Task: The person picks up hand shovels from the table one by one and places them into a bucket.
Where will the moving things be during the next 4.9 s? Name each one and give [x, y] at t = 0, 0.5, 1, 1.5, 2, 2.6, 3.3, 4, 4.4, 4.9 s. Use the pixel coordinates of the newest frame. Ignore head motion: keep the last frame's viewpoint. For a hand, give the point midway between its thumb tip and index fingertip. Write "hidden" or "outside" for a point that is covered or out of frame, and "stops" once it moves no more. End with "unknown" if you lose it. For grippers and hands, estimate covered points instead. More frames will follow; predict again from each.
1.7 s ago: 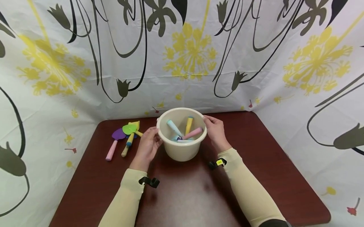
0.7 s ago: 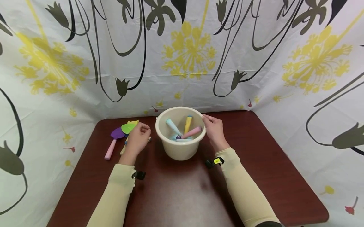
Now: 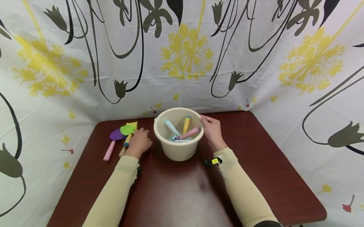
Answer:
green shovel with yellow handle: [131, 131] [132, 131] [133, 130] [130, 128] [134, 128] [121, 123] [116, 124] [117, 116] [126, 114] [136, 112]
left hand: [153, 137] [152, 139] [152, 136] [149, 131] [141, 124] [127, 119] [115, 116] [112, 107] [119, 102] [128, 98]

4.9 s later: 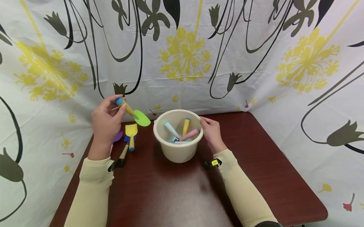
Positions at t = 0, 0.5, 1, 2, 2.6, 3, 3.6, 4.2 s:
green shovel with yellow handle: [135, 113] [141, 112] [145, 111] [158, 121] [162, 126] [165, 129] [170, 132] [172, 132]
left hand: [128, 101] [136, 99] [141, 97] [159, 108] [164, 116] [166, 122] [170, 126] [174, 126]

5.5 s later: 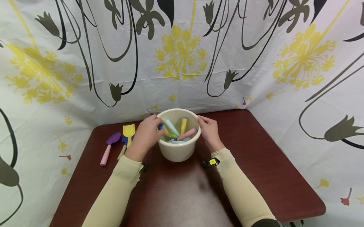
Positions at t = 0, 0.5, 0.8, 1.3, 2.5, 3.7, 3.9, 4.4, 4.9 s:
left hand: [167, 127] [164, 127] [164, 128] [161, 123] [134, 144] [130, 146] [128, 146] [125, 141] [124, 136]

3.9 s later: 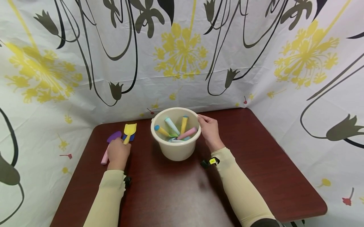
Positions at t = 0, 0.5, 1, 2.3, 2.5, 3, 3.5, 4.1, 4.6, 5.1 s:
yellow shovel with blue tip: [129, 136] [128, 134] [127, 133] [130, 131] [131, 130] [130, 122] [129, 117] [138, 113] [148, 115] [152, 117]
left hand: [129, 145] [126, 140] [124, 135] [124, 130] [124, 128] [119, 121] [115, 114] [122, 109] [134, 107] [142, 107]

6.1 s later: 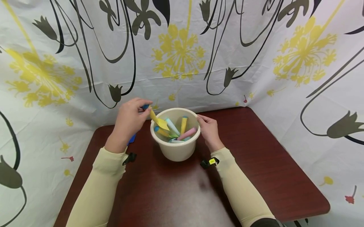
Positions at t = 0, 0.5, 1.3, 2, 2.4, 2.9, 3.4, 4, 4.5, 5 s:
yellow shovel with blue tip: [157, 120] [161, 124] [165, 126] [165, 127] [165, 127] [165, 127] [165, 129] [168, 130] stops
left hand: [155, 106] [162, 110] [165, 113] [165, 115] [164, 115] [163, 114] [163, 119] [167, 122] stops

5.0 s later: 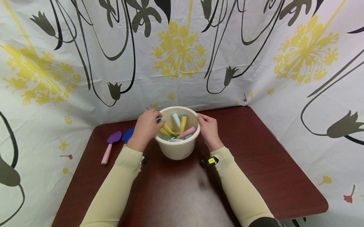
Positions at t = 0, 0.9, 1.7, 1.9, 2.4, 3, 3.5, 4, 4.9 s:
blue shovel with wooden handle: [125, 143] [125, 143] [125, 143] [125, 144] [125, 144] [124, 143] [121, 140] [120, 138] [120, 136]
left hand: [167, 120] [135, 130] [128, 149] [127, 152] [124, 154] [121, 153] [116, 144] [114, 139] [114, 134]

